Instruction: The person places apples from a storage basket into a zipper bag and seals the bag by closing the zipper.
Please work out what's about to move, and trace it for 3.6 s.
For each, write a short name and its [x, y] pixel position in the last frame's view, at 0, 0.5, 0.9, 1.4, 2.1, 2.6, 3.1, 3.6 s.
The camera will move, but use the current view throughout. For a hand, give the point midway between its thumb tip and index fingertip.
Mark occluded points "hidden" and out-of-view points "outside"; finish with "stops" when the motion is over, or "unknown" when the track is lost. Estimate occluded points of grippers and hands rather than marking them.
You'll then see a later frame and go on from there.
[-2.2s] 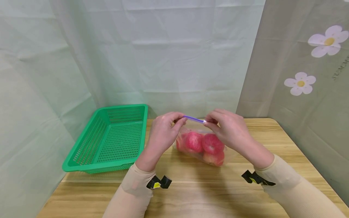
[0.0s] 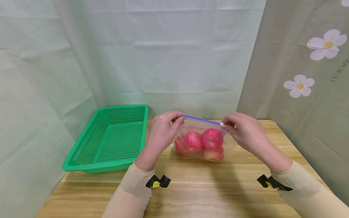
right hand: [217, 128] [220, 129] [224, 130] [227, 130] [233, 131] [237, 132] [240, 132] [242, 133]

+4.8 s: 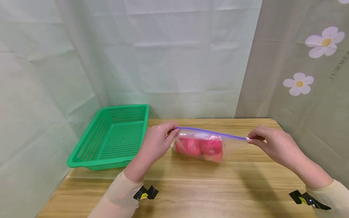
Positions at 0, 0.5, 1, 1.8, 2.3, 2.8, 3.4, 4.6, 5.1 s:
clear zipper bag of red apples: [203, 145] [204, 152] [203, 158] [202, 164] [203, 169] [201, 170] [200, 167] [203, 152] [206, 148]
left hand: [174, 131] [172, 146] [172, 160] [169, 174] [178, 166] [187, 170] [188, 167] [192, 152] unknown
right hand: [244, 143] [242, 155] [239, 168] [236, 181] [216, 167] [207, 169] [207, 166] unknown

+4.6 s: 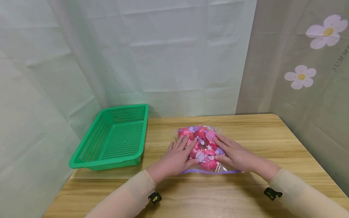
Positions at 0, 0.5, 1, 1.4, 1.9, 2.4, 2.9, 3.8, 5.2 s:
clear zipper bag of red apples: [203, 150] [206, 146] [205, 146] [202, 146] [202, 146] [207, 145] [214, 143] [230, 137] [253, 134]

